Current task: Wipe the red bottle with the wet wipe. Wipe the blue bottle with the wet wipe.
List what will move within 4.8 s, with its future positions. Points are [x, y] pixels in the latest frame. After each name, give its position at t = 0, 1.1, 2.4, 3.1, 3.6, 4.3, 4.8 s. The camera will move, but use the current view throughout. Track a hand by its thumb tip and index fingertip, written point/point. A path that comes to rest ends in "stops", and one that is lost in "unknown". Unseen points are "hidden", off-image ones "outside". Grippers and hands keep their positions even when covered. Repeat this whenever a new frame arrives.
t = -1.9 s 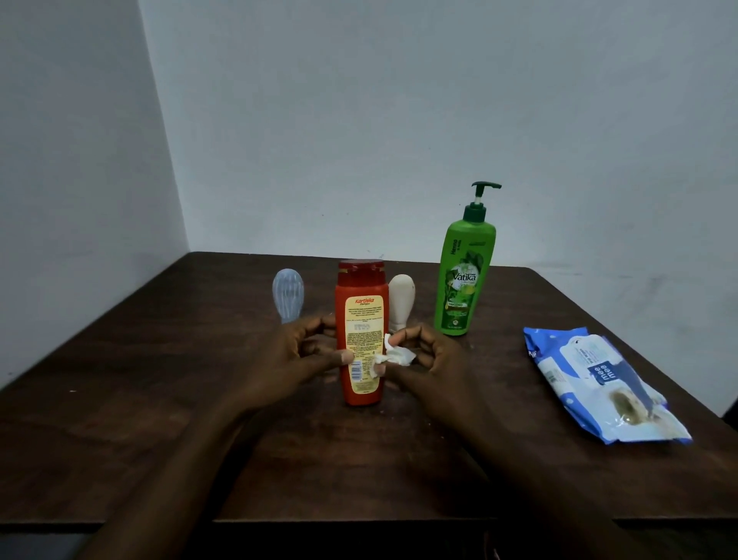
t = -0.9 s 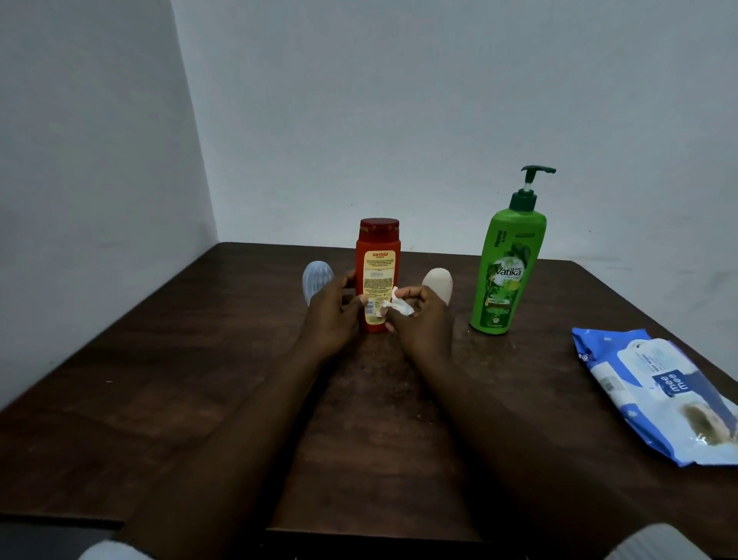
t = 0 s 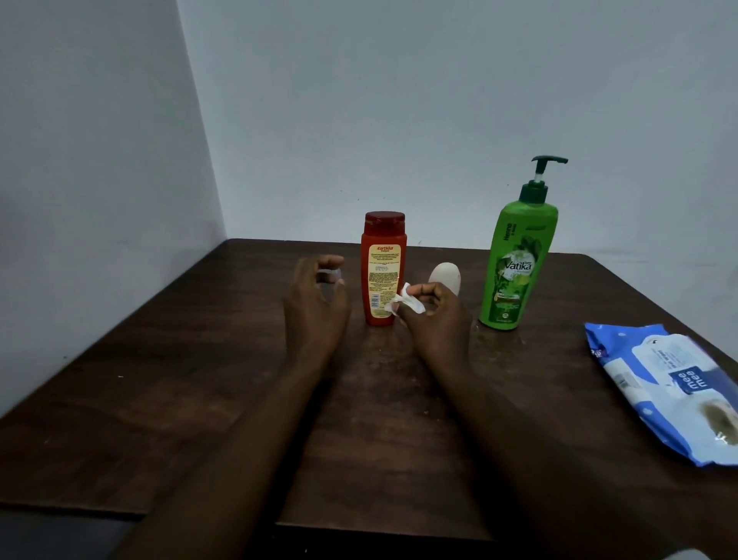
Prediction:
small blue squeeze bottle: [327, 281] [378, 315] [400, 327] [414, 318] [410, 327] [407, 307] [409, 309]
white wet wipe: [408, 300] [418, 314] [408, 286] [429, 363] [428, 324] [386, 356] [390, 358]
left hand: [342, 282]/[336, 259] [390, 348]/[363, 333] [413, 370]/[390, 351] [420, 366]/[408, 335] [422, 375]/[400, 355] [400, 364]/[385, 348] [402, 364]/[386, 349]
right hand: [397, 302]/[412, 291] [421, 314]/[423, 295] [423, 284]/[408, 270] [431, 363]/[433, 340] [427, 326]/[433, 303] [392, 359]/[380, 339] [399, 364]/[384, 349]

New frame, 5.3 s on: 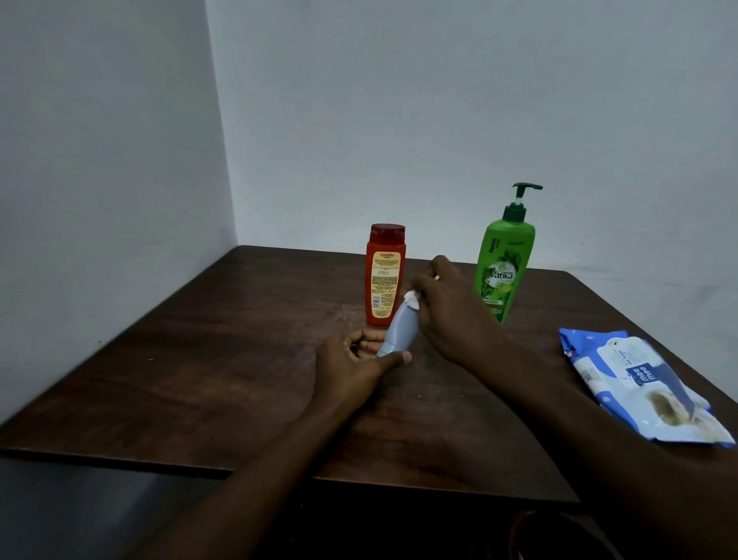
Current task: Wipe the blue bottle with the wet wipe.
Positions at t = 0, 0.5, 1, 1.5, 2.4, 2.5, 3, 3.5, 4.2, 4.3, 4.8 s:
small blue squeeze bottle: [401, 328] [408, 312] [408, 310] [404, 303] [418, 324] [418, 329] [417, 332] [419, 316] [417, 326] [417, 327] [411, 318]
white wet wipe: [412, 300] [431, 293] [426, 313] [419, 334] [407, 278] [404, 286] [414, 314] [415, 343] [427, 292] [429, 298] [412, 353]
left hand: [410, 356]/[387, 335] [409, 343]/[391, 328] [411, 344]/[404, 324] [401, 332]/[396, 297] [397, 319]/[409, 319] [403, 321]/[420, 317] [414, 337]/[425, 321] [407, 335]/[414, 316] [408, 335]/[414, 313] [407, 335]/[410, 312] [402, 332]/[406, 311]
right hand: [417, 301]/[409, 289] [436, 287]/[425, 276] [420, 316]/[432, 299] [411, 337]/[420, 318] [410, 277]/[411, 264] [408, 285]/[408, 271] [419, 323]/[414, 306] [429, 347]/[419, 328] [434, 290]/[430, 271] [435, 299]/[433, 280] [422, 356]/[416, 333]

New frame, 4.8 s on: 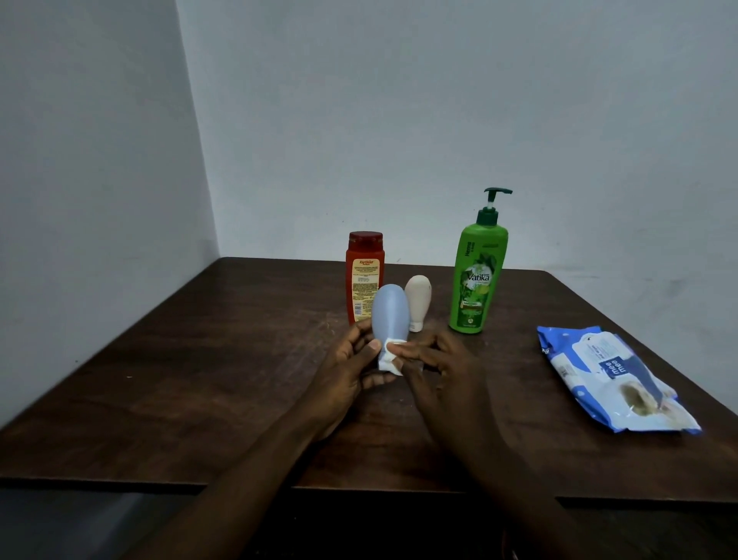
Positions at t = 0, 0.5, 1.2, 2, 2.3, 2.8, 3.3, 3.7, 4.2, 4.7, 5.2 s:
small blue squeeze bottle: [390, 322] [390, 316] [394, 327] [389, 318] [380, 316] [384, 331] [377, 331] [370, 326] [372, 326] [377, 332] [378, 338]
white wet wipe: [391, 357] [401, 337] [395, 273] [385, 358] [386, 345] [393, 282] [389, 292] [368, 352] [381, 334] [382, 295] [378, 314]
left hand: [381, 336]/[385, 316] [386, 338]/[386, 314] [381, 341]/[388, 323] [374, 337]/[377, 318] [363, 332]/[373, 321] [372, 336]/[386, 317] [362, 334]/[376, 316] [353, 338]/[369, 332] [371, 329]/[381, 333] [377, 325]/[386, 318] [378, 329]/[383, 310]
right hand: [401, 359]/[394, 337] [405, 338]/[402, 319] [399, 273]/[397, 261] [388, 366]/[386, 350] [393, 345]/[394, 329] [396, 274]/[391, 270] [390, 291]/[392, 277] [384, 357]/[373, 336] [391, 334]/[385, 319] [391, 288]/[383, 278] [386, 304]/[375, 296]

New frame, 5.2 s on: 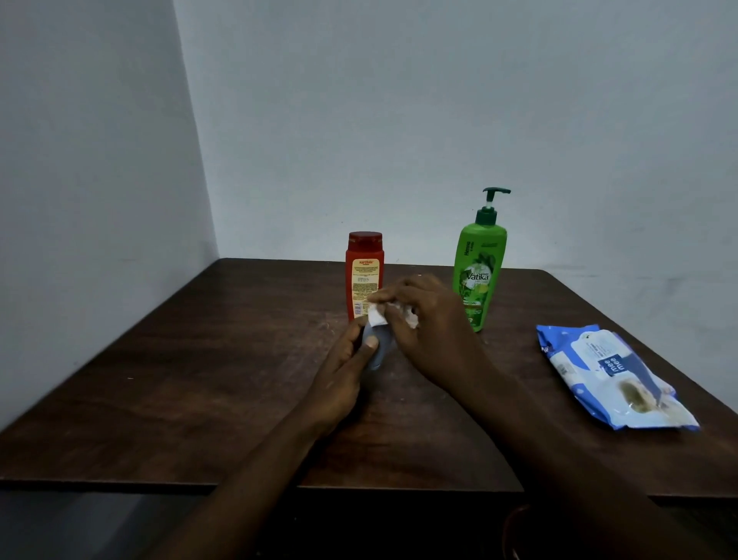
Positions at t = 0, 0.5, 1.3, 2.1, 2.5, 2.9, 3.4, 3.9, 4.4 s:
small blue squeeze bottle: [378, 338] [382, 330] [376, 329] [388, 332] [392, 333] [389, 336] [397, 346] [401, 340] [398, 345]
white wet wipe: [378, 314] [407, 331] [397, 346] [421, 356] [426, 365] [429, 343] [413, 328] [404, 350] [426, 341]
left hand: [378, 329]/[383, 311] [376, 337]/[377, 319] [372, 329]/[380, 328] [386, 330]/[386, 322] [387, 331]/[390, 323] [388, 337]/[394, 332] [394, 342]/[400, 340] [394, 348]/[404, 342] [400, 364]/[387, 332]
right hand: [387, 304]/[375, 296] [408, 321]/[401, 309] [402, 349]/[400, 332] [422, 352]/[416, 338] [434, 358]/[419, 345] [428, 347]/[428, 328] [421, 340]/[418, 318] [417, 364]/[402, 352] [429, 350]/[427, 325]

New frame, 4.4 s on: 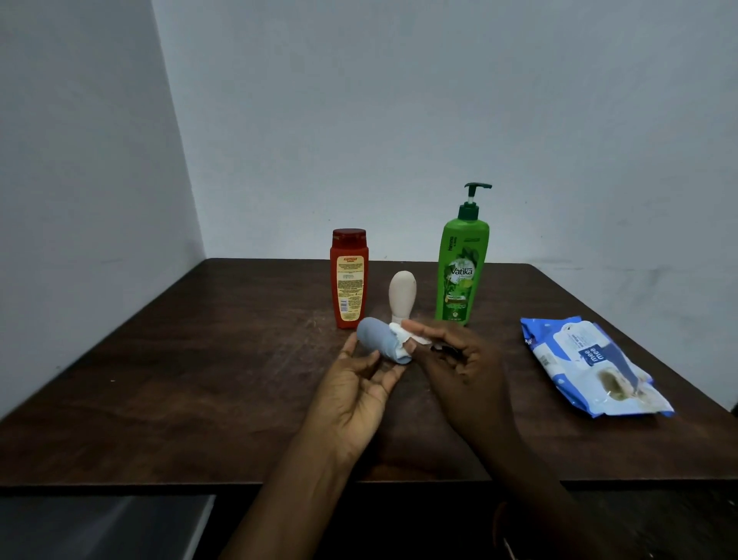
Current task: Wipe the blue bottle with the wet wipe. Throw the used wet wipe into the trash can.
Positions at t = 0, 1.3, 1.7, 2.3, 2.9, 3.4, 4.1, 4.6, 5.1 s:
small blue squeeze bottle: [382, 339] [380, 343] [353, 324] [317, 300] [299, 297] stops
white wet wipe: [407, 335] [422, 352] [383, 350] [340, 348] [311, 333] [311, 334] [310, 333] [312, 331] [341, 319]
left hand: [384, 358]/[371, 327] [374, 332]/[369, 314] unknown
right hand: [411, 344]/[407, 319] [410, 359]/[417, 335] unknown

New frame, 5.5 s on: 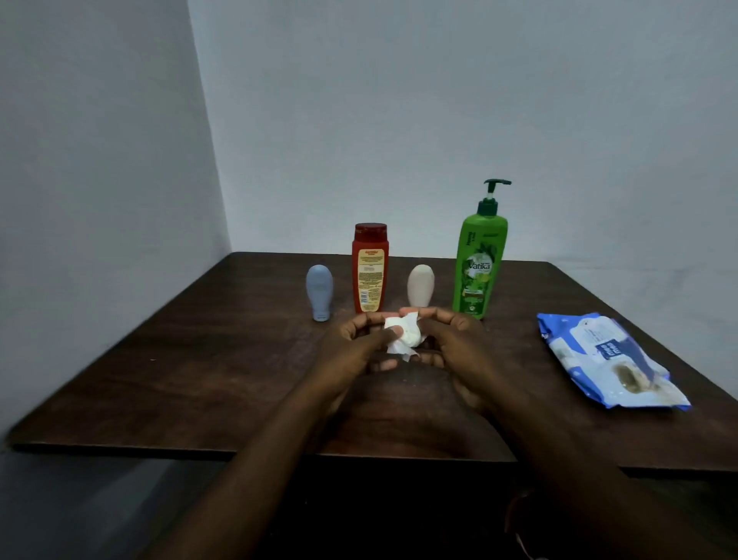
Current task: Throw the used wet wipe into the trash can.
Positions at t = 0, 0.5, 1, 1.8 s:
white wet wipe: [404, 334] [401, 341] [414, 347] [604, 446]
left hand: [397, 330]/[395, 316] [394, 331]/[396, 322] [403, 343]/[409, 332] [593, 450]/[587, 432]
right hand: [415, 321]/[400, 313] [414, 338]/[408, 335] [414, 355]/[425, 343] [607, 450]/[608, 428]

